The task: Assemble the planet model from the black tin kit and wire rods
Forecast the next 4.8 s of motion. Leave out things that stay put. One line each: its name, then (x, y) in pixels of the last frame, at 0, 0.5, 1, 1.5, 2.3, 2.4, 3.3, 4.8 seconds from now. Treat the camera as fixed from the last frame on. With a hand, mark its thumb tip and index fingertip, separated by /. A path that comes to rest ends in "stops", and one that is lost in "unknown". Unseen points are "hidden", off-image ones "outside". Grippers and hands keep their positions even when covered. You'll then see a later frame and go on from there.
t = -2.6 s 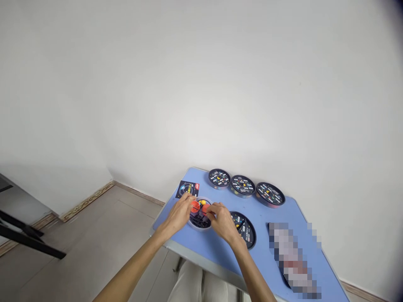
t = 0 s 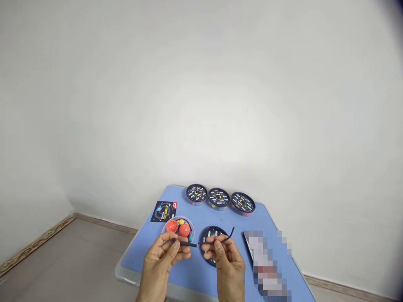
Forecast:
curved black wire rod: (220, 241) (245, 251) (238, 259) (236, 259) (231, 255) (232, 257) (233, 258) (232, 274)
black plastic connector arm: (184, 243) (188, 248) (197, 256) (199, 256) (199, 258) (200, 259) (203, 250) (223, 241)
left hand: (181, 238)/(179, 237) (182, 245)/(183, 244) (192, 251)/(194, 252) (194, 251)/(194, 252) (197, 255)/(191, 251) (197, 256)/(193, 253) (202, 246)/(202, 250) (218, 233)/(226, 237)
right hand: (216, 240)/(214, 241) (239, 252)/(237, 251) (234, 257)/(230, 258) (233, 257)/(229, 258) (230, 251)/(222, 256) (230, 253)/(223, 259) (242, 279)/(238, 261) (226, 251)/(219, 243)

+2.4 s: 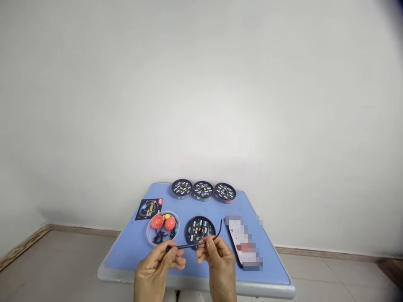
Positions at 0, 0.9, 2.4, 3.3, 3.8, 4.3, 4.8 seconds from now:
curved black wire rod: (209, 241) (210, 241) (212, 256) (210, 261) (210, 264) (207, 265) (207, 265)
black plastic connector arm: (180, 247) (183, 239) (204, 229) (203, 235) (203, 231) (201, 235) (201, 239)
left hand: (177, 245)/(175, 244) (182, 236)/(183, 240) (200, 223)/(208, 225) (201, 229)/(207, 227) (201, 232)/(203, 234) (193, 230)/(199, 224) (145, 226)/(152, 227)
right hand: (208, 237)/(202, 244) (218, 258)/(216, 243) (207, 237)/(200, 231) (206, 244)/(198, 236) (212, 246)/(198, 237) (204, 220)/(199, 219) (164, 236)/(157, 242)

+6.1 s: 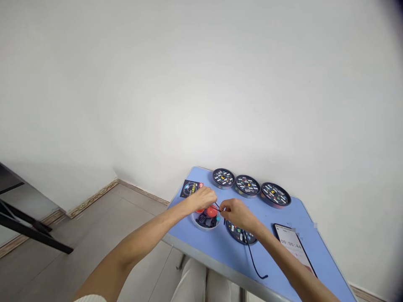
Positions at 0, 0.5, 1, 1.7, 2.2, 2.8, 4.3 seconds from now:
curved black wire rod: (220, 208) (209, 192) (245, 199) (247, 209) (268, 215) (265, 216) (306, 266)
black plastic connector arm: hidden hidden hidden hidden (220, 205) (228, 215) (242, 239)
left hand: (208, 200)/(210, 204) (207, 193)/(208, 198) (211, 214)/(211, 221) (213, 216)/(211, 221) (222, 200)/(221, 205) (227, 208)/(226, 205) (242, 235)/(238, 224)
right hand: (226, 214)/(220, 216) (211, 199)/(207, 200) (238, 196)/(240, 209) (250, 204)/(244, 206) (267, 214)/(260, 212) (259, 218)/(252, 218) (295, 262)/(284, 254)

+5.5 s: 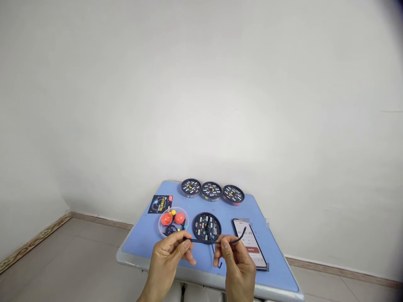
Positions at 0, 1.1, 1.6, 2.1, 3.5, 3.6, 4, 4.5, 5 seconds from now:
curved black wire rod: (230, 242) (228, 242) (227, 238) (219, 207) hidden hidden (220, 209) stops
black plastic connector arm: (195, 241) (198, 243) (201, 242) (209, 213) (211, 218) (211, 219) (211, 218) (208, 220) (208, 220)
left hand: (192, 239)/(192, 239) (191, 242)/(192, 239) (196, 242)/(198, 240) (209, 217)/(209, 206) (205, 226)/(208, 228) (205, 227)/(208, 228) (205, 226)/(210, 227) (202, 231)/(206, 227) (154, 228)/(169, 219)
right hand: (224, 238)/(220, 243) (223, 237)/(217, 243) (220, 234)/(215, 238) (220, 203)/(221, 211) unknown

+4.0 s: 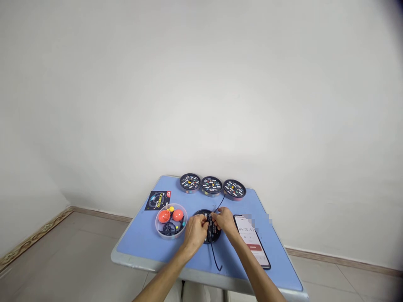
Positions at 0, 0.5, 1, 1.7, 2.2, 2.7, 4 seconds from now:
curved black wire rod: hidden hidden hidden (180, 210) (189, 209) (210, 211) (192, 252)
left hand: (204, 223)/(209, 224) (201, 229)/(205, 225) (150, 226)/(166, 217) (154, 222)/(165, 217) unknown
right hand: (209, 209)/(211, 207) (218, 208)/(217, 208) (178, 219)/(175, 226) (182, 211)/(179, 217) (191, 212)/(189, 212) (208, 214)/(208, 223) (193, 251)/(189, 249)

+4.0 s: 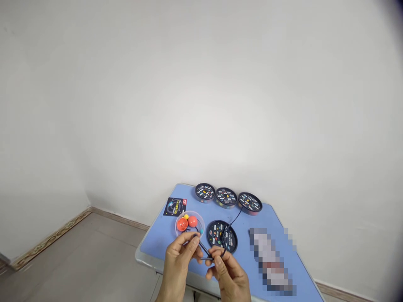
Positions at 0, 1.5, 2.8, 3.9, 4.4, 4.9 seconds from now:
curved black wire rod: (215, 257) (222, 261) (229, 257) (228, 260) stops
black plastic connector arm: (203, 247) (199, 261) (195, 253) (198, 256) stops
left hand: (199, 236)/(201, 238) (195, 260)/(198, 256) (193, 249)/(193, 247) (195, 251)/(196, 252) stops
right hand: (217, 255)/(211, 254) (223, 259)/(218, 259) (234, 252)/(225, 257) (231, 256)/(224, 261) stops

